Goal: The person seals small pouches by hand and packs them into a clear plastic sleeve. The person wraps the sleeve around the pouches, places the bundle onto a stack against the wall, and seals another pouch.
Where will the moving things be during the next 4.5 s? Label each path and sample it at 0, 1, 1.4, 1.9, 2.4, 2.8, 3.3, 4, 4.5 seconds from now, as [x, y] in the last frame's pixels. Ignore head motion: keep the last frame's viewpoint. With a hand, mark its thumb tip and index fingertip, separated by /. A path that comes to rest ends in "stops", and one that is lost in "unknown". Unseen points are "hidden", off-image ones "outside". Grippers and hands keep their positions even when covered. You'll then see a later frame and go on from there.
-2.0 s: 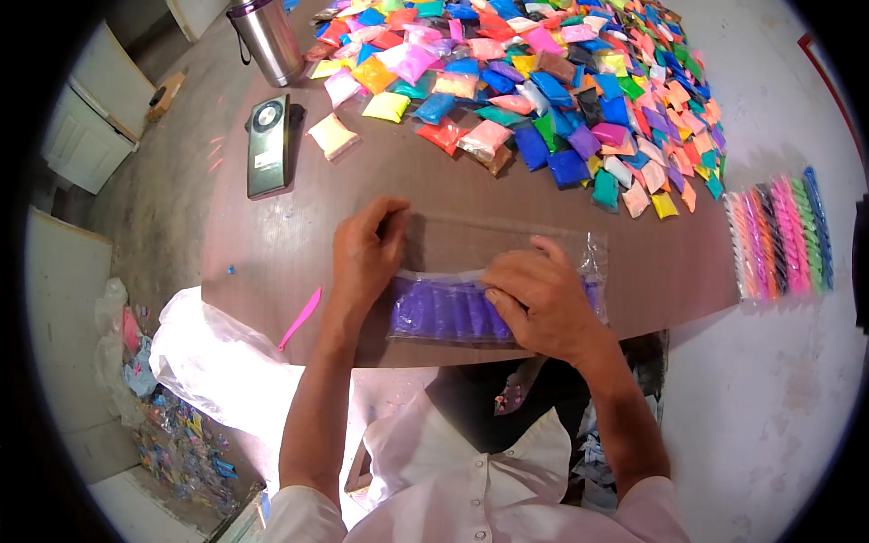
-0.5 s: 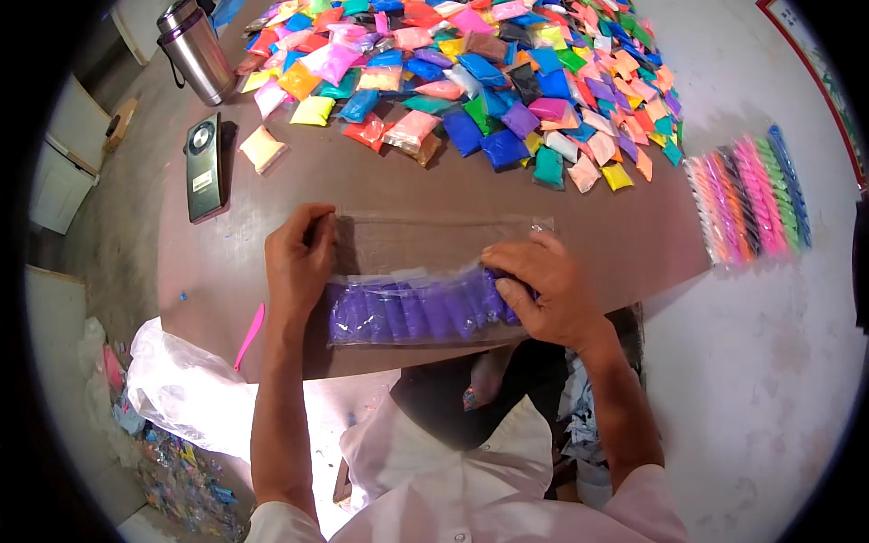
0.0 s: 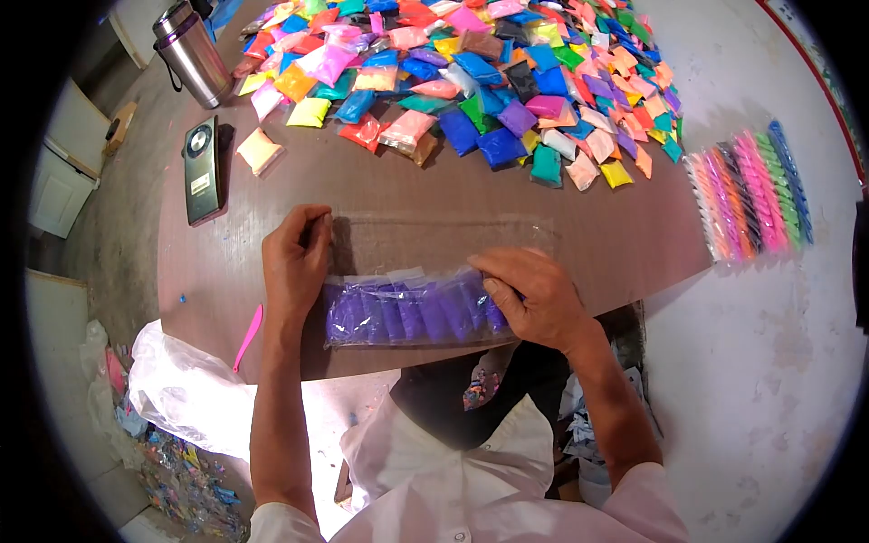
clear plastic sleeve of purple pouches: [428, 307] [431, 310] [430, 311] [429, 313] [430, 309] [453, 313] [453, 313] [478, 311] [457, 314]
left hand: [325, 219]/[327, 214] [325, 219]/[326, 213] [326, 219]/[325, 213] [325, 219]/[326, 214] [320, 227]/[314, 218] [429, 307]/[407, 284] [418, 290]/[398, 287] [414, 291]/[400, 290] [411, 288]/[393, 286]
right hand: [489, 283]/[480, 266] [512, 289]/[505, 269] [494, 293]/[489, 271] [485, 300]/[482, 275] [487, 290]/[487, 276] [493, 292]/[491, 282] [494, 288]/[490, 280] [549, 296]/[541, 277] [488, 288]/[485, 273]

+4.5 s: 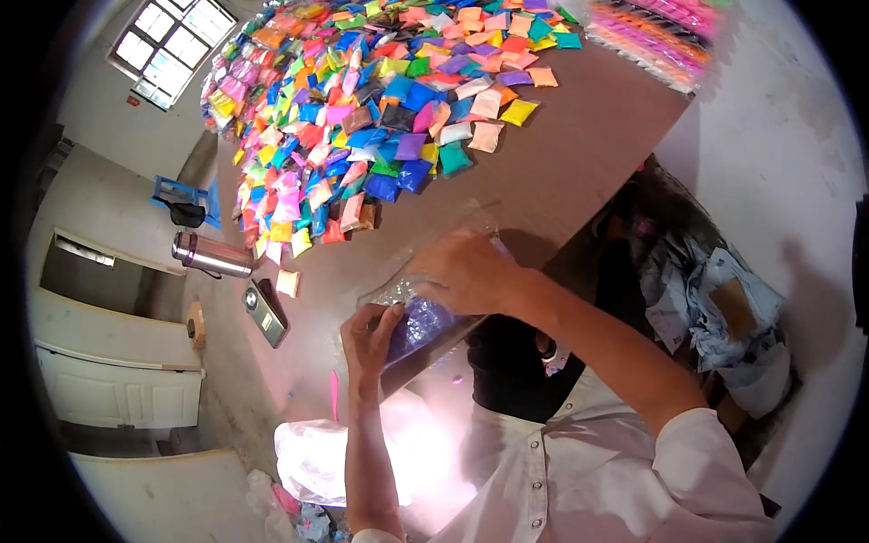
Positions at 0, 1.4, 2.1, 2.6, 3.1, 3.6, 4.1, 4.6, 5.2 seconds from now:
left hand: [398, 309]/[393, 313] [378, 300]/[368, 287] [371, 338]/[372, 332] [393, 359]/[393, 348] [406, 366]/[395, 349] [405, 365]/[395, 349] [405, 366]/[389, 347] [392, 347]/[378, 324] [378, 355]/[382, 337]
right hand: [425, 280]/[420, 271] [420, 354]/[407, 322] [422, 351]/[407, 321] [428, 350]/[415, 323] [457, 318]/[444, 295] [481, 275]/[468, 247] [466, 258]/[459, 254] [466, 270]/[452, 260] [473, 279]/[459, 271]

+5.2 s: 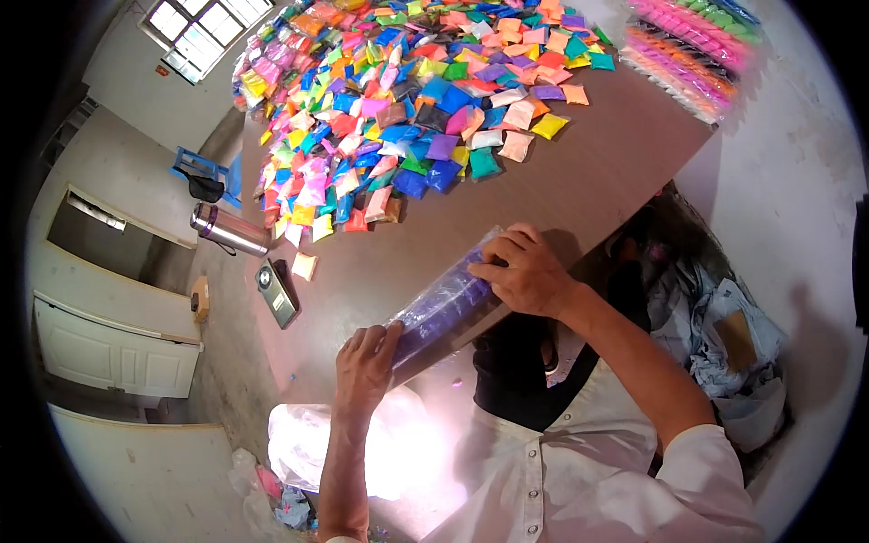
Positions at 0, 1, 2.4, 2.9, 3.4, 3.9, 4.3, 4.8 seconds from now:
clear plastic sleeve of purple pouches: [445, 301] [469, 329] outside outside outside outside outside outside
left hand: [390, 345]/[397, 328] [406, 387]/[404, 367] outside outside outside [697, 11]/outside [699, 15]/outside [661, 69]/[656, 39]
right hand: [492, 281]/[479, 271] [534, 326]/[520, 307] unknown

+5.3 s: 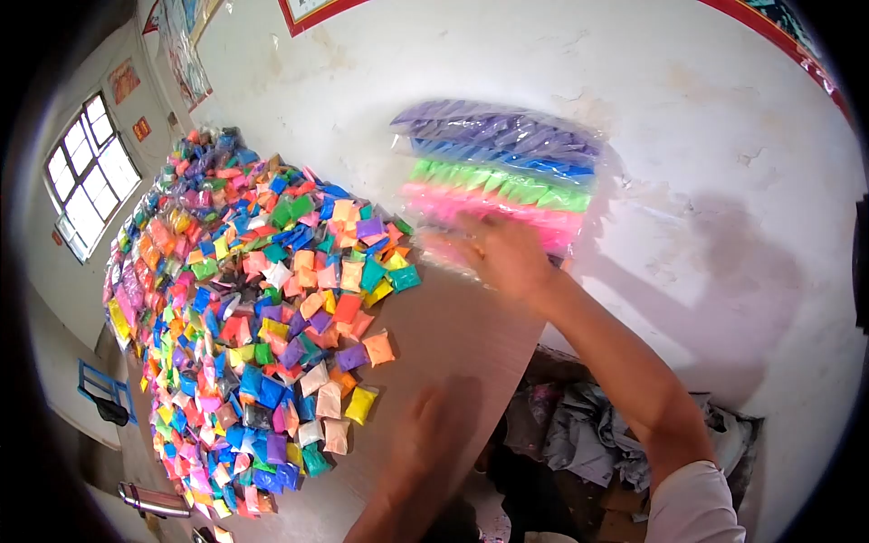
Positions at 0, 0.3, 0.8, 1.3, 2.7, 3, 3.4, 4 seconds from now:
right hand: [467, 248]/[467, 224] [466, 222]/[469, 197] [465, 265]/[463, 244] [467, 269]/[465, 236] [480, 163]/[479, 142] [472, 178]/[465, 161] [478, 222]/[473, 213] [508, 365]/[504, 353]

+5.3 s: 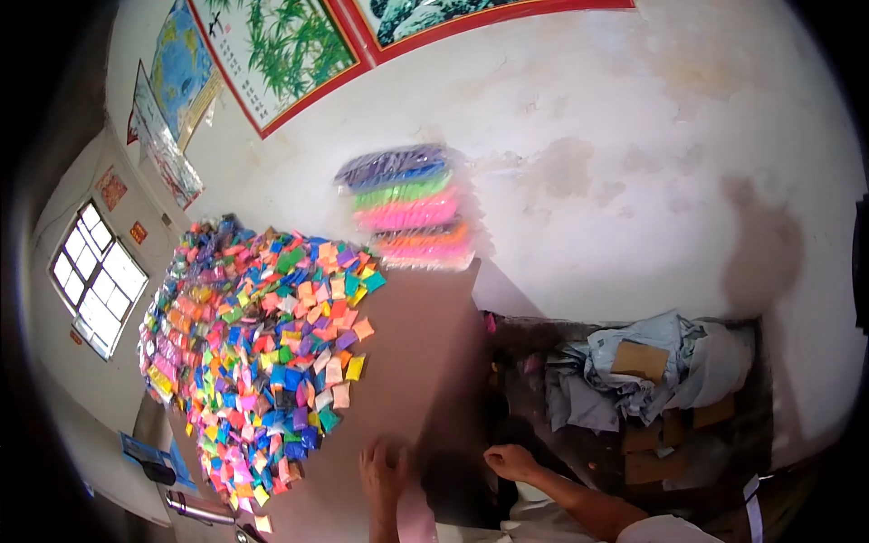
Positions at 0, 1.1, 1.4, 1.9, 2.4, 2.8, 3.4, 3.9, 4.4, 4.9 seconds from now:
small purple pouch: [300, 418] [300, 418] [300, 418] [300, 418] [300, 415] [315, 434] [363, 476] [352, 478] [352, 481] [356, 488]
left hand: [402, 451]/[388, 443] [397, 451]/[385, 443] [397, 451]/[386, 443] [393, 451]/[381, 443] [302, 423]/[293, 419] [301, 446]/[299, 443] [353, 478]/[353, 475] [353, 481]/[352, 480] [341, 480]/[350, 482] [341, 479]/[347, 481]
right hand: [484, 459]/[483, 456] [462, 426]/[456, 420] [425, 461]/[421, 455] [405, 473]/[401, 469] [398, 473]/[395, 470] [392, 466]/[392, 461] [350, 465]/[349, 465] [345, 466]/[342, 459] [345, 470]/[344, 464] [351, 479]/[352, 475]

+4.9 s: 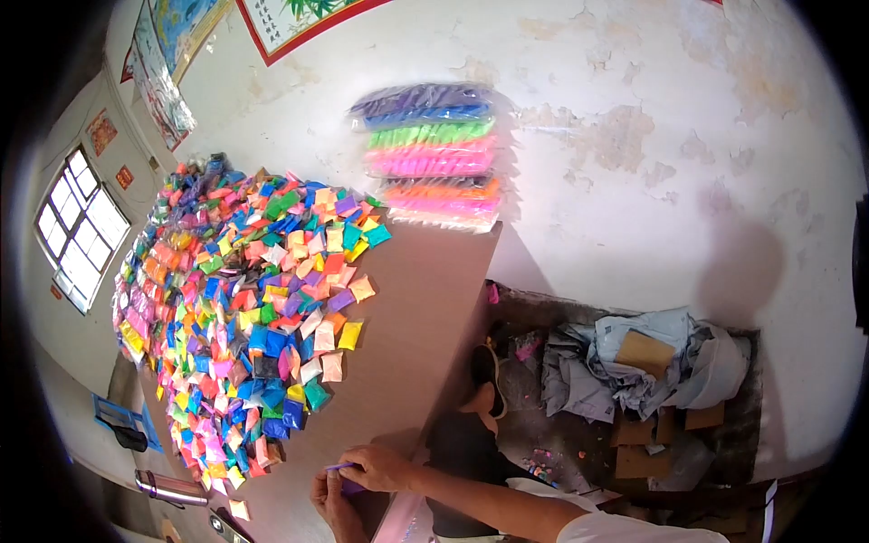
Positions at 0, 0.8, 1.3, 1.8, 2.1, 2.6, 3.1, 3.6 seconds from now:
small purple pouch: [346, 476] [346, 479] [338, 468] [340, 460] [337, 460] [348, 458] [358, 465] [410, 473]
left hand: [333, 471]/[340, 473] [322, 471]/[335, 478] [330, 468]/[346, 471] [339, 469]/[351, 473] [338, 471]/[346, 470] [347, 471]/[347, 465] [338, 469]/[344, 465] [398, 520]/[399, 515]
right hand: [345, 471]/[344, 465] [344, 472]/[345, 467] [339, 465]/[337, 457] [341, 456]/[339, 448] [339, 463]/[333, 448] [342, 459]/[337, 445] [348, 466]/[343, 455] [403, 468]/[395, 463]

